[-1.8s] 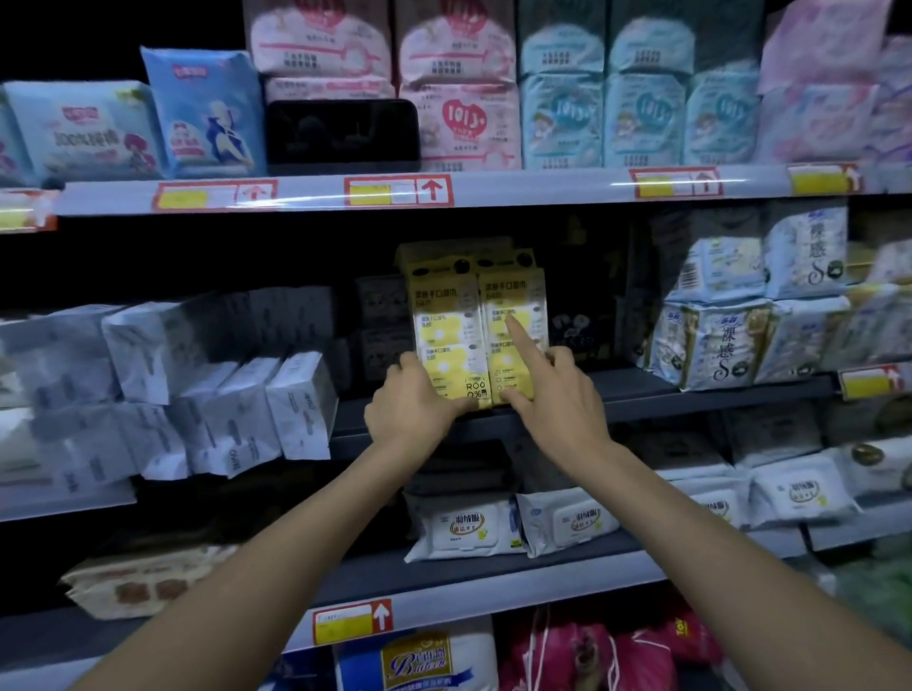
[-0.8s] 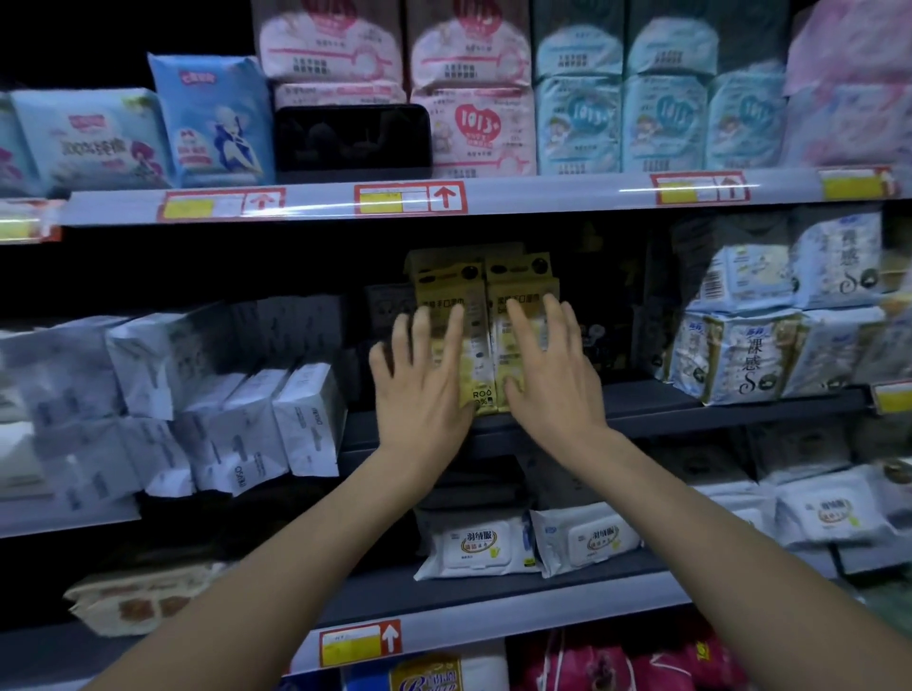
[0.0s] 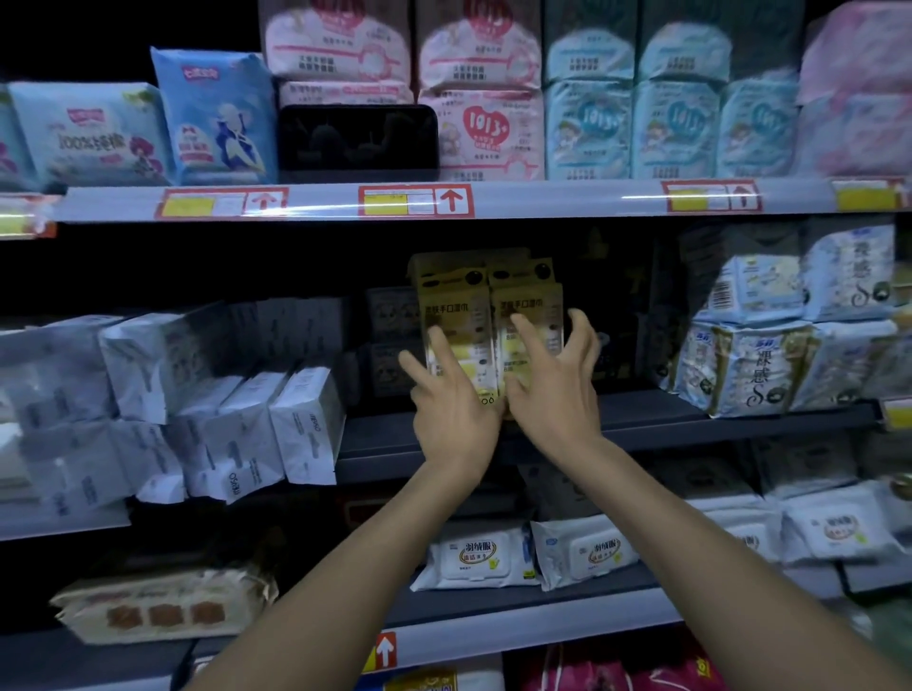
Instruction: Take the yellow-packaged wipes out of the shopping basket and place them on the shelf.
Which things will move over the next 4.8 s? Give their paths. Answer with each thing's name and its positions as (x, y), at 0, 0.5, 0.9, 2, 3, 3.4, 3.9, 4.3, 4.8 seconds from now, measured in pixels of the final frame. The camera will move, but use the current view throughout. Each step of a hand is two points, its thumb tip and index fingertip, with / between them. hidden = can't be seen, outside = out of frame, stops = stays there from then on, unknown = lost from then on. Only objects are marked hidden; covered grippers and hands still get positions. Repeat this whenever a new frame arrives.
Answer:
yellow wipes pack: (459, 339) (458, 337) (459, 342) (461, 358) stops
left hand: (506, 386)/(433, 328) (492, 395)/(431, 325) (496, 409)/(437, 330) (176, 423)/(123, 341) (192, 430)/(150, 354) outside outside outside outside
right hand: (519, 375)/(520, 314) (498, 383)/(526, 310) (513, 381)/(525, 311) (228, 441)/(247, 372) (227, 438)/(261, 391) outside (3, 480)/outside outside outside

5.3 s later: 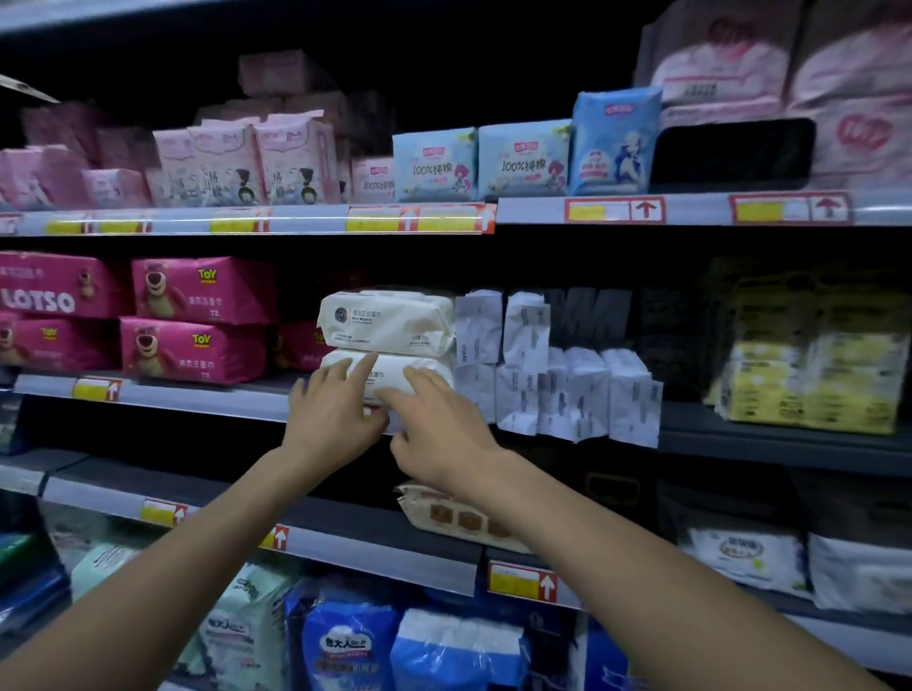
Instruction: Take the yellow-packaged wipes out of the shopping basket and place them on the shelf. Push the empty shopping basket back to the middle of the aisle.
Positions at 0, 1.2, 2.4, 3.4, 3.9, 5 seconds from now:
left hand: (383, 412)/(370, 355) (759, 596)/(710, 488) unknown
right hand: (408, 423)/(389, 394) (893, 583)/outside unknown

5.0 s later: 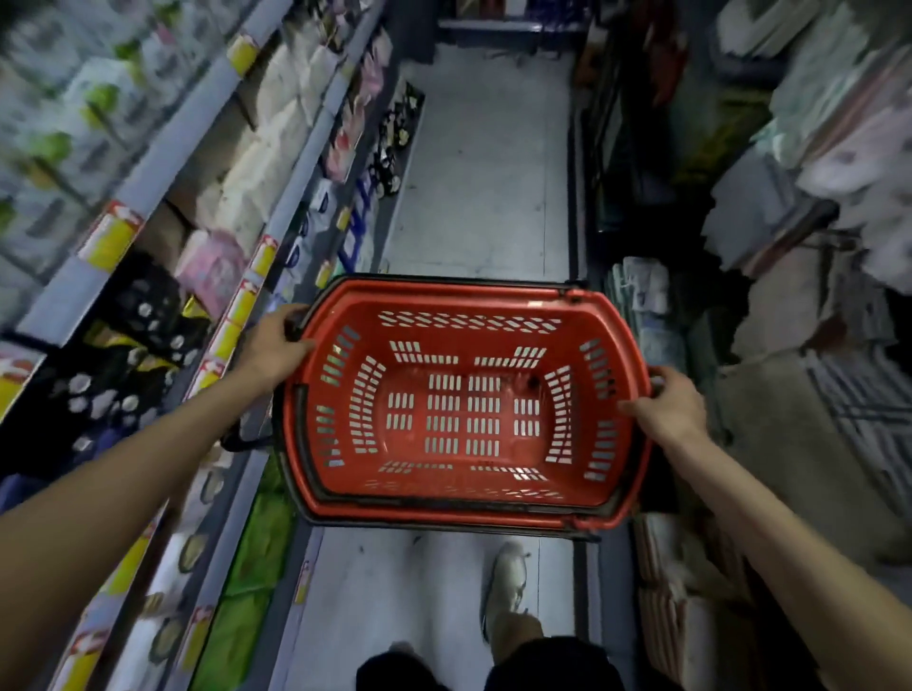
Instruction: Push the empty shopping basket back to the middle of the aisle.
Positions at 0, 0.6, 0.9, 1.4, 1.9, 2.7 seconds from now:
red shopping basket: (463, 406) (472, 205) (474, 144) (500, 93) (492, 119) (484, 177)
left hand: (318, 347)/(304, 313) (367, 147)/(362, 129) (383, 84)/(380, 70) (438, 35)/(431, 43) (439, 86)/(438, 88) (447, 147)/(437, 155)
right hand: (617, 407)/(636, 375) (590, 195)/(608, 176) (577, 125)/(592, 117) (579, 76)/(589, 76) (548, 107)/(560, 103) (530, 162)/(540, 162)

